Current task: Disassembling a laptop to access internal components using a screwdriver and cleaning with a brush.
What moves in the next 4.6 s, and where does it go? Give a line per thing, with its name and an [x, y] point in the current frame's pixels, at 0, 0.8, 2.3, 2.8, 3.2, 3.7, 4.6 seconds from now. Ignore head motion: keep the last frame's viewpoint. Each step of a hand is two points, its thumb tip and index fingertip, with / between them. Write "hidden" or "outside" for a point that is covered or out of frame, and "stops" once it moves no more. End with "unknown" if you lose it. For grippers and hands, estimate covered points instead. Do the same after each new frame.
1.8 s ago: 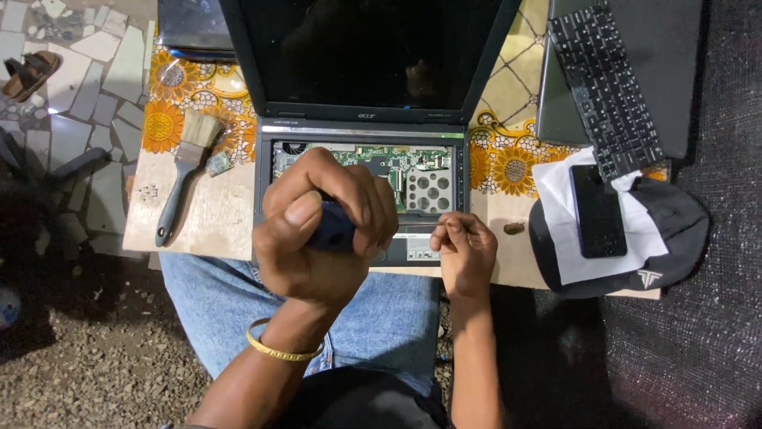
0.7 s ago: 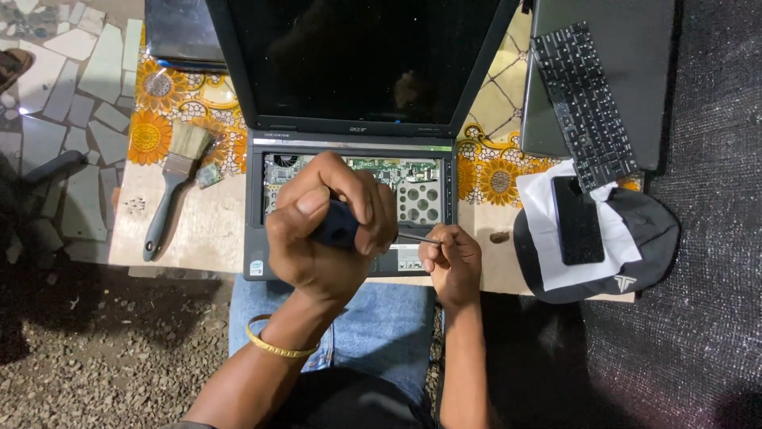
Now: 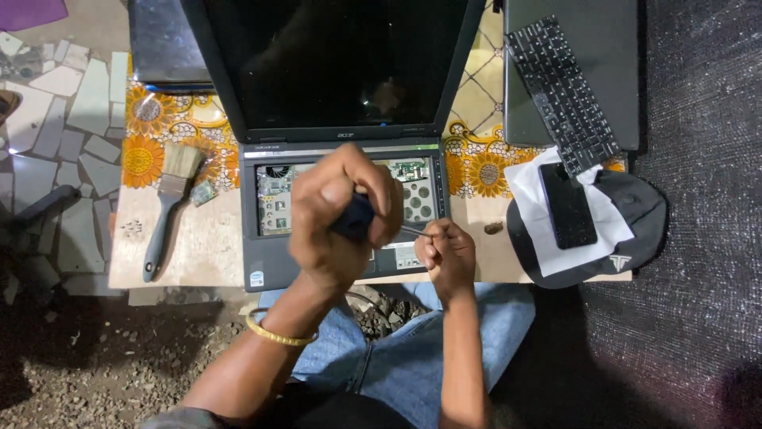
screwdriver with dark blue handle: [362, 219] [373, 215] [381, 202] stops
left hand: [343, 194]/[381, 214] [361, 188]/[401, 205] [377, 166]/[412, 193] [376, 170]/[410, 195] stops
right hand: [436, 226]/[433, 246] [460, 217]/[437, 221] [448, 233]/[439, 229] stops

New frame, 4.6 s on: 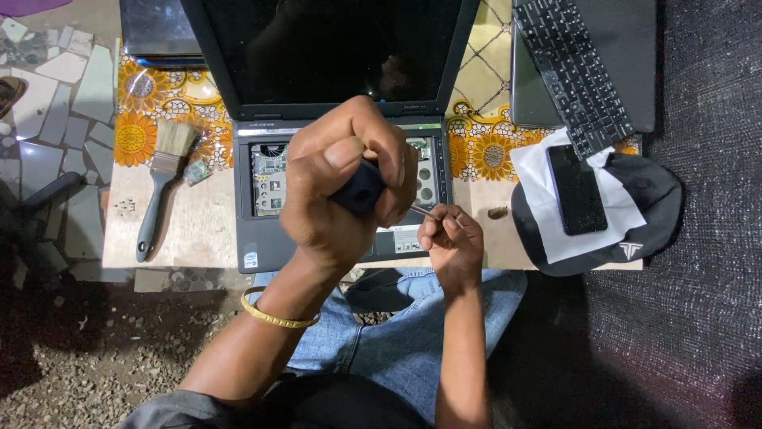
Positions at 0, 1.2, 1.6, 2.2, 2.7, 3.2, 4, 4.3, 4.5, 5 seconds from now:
screwdriver with dark blue handle: [369, 189] [423, 163] [432, 163] [433, 167] [447, 162] [457, 162] [471, 166] [476, 169] [479, 180] [499, 160]
left hand: [349, 147]/[388, 174] [420, 123]/[437, 155] [439, 129]/[449, 156] [438, 132]/[449, 158] [458, 127]/[469, 151] [472, 129]/[477, 155] [488, 136]/[491, 161] [498, 132]/[505, 155] [501, 156]/[513, 149] [528, 163]/[523, 138]
right hand: [446, 223]/[435, 217] [447, 191]/[456, 178] [453, 189]/[456, 178] [456, 192]/[452, 182] [463, 194]/[456, 185] [461, 193]/[454, 185] [462, 193]/[458, 184] [479, 194]/[504, 137] [475, 205]/[525, 118] [486, 181]/[491, 174]

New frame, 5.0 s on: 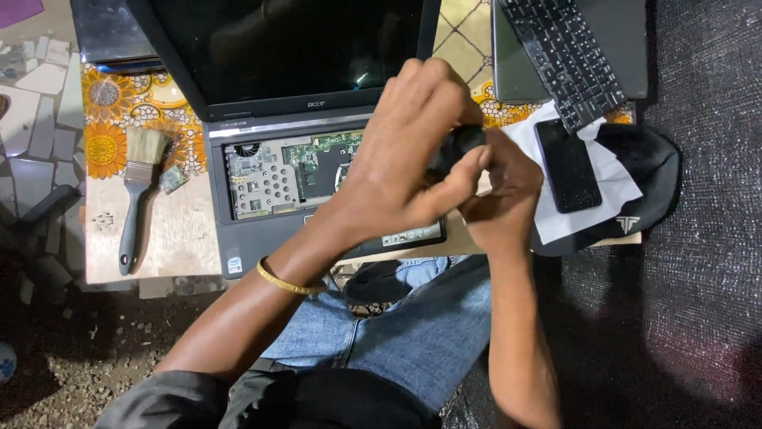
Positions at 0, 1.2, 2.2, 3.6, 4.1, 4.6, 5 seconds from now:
screwdriver with dark blue handle: [458, 149] hidden hidden hidden [432, 203] [408, 240] [432, 206]
left hand: [480, 153]/[473, 125] [493, 166]/[523, 125] [490, 242]/[535, 199] [416, 229]/[420, 197] [385, 216]/[382, 220] [411, 262]/[402, 242] [523, 207]/[505, 192]
right hand: [454, 171]/[457, 163] [436, 175]/[436, 155] [438, 227]/[438, 208] [428, 237]/[422, 172] [426, 208]/[435, 179] [425, 212]/[439, 181] [442, 201]/[458, 164]

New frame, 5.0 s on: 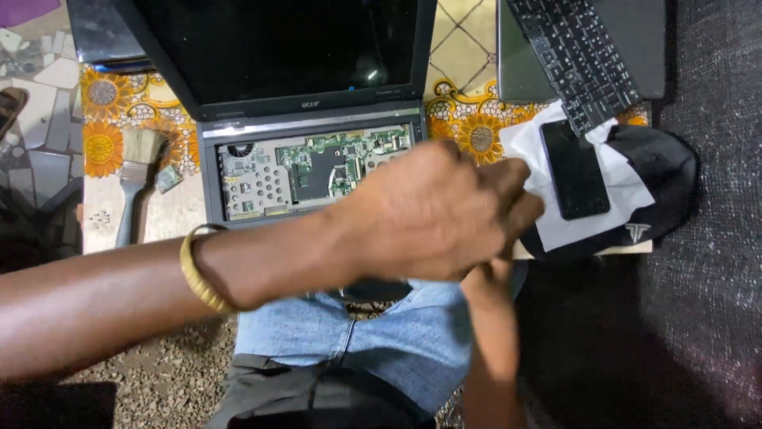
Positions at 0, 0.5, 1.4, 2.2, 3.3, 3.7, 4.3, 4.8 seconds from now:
screwdriver with dark blue handle: [411, 216] [446, 165] hidden hidden hidden hidden [377, 191] [364, 241]
left hand: [507, 220]/[488, 203] [460, 170]/[466, 125] [423, 233]/[459, 189] [450, 221]/[511, 173] [430, 219]/[452, 169] [412, 201]/[430, 157] [400, 215]/[420, 177] [334, 290]/[345, 256]
right hand: [429, 209]/[447, 170] [440, 171]/[448, 151] [413, 231]/[433, 152] [416, 205]/[433, 150] [436, 223]/[450, 167] [427, 221]/[441, 184] [437, 212]/[439, 190] [422, 196]/[434, 188]

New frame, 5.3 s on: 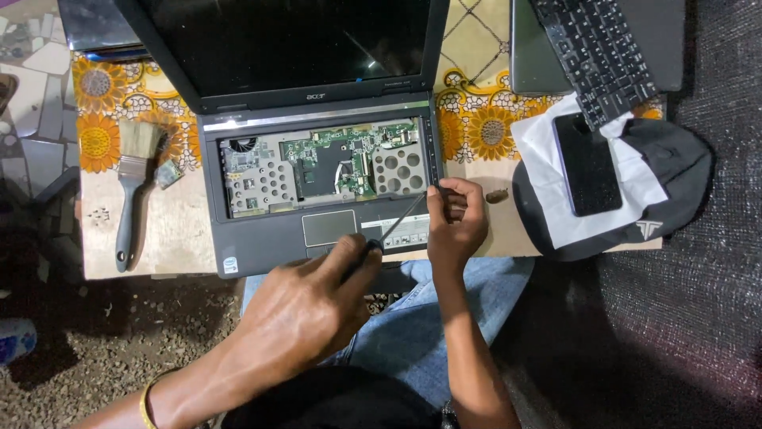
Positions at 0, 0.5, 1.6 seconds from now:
screwdriver with dark blue handle: [379, 242] [383, 241] [400, 232]
left hand: [350, 295]/[370, 250] [369, 288]/[374, 246] [388, 242]/[387, 239]

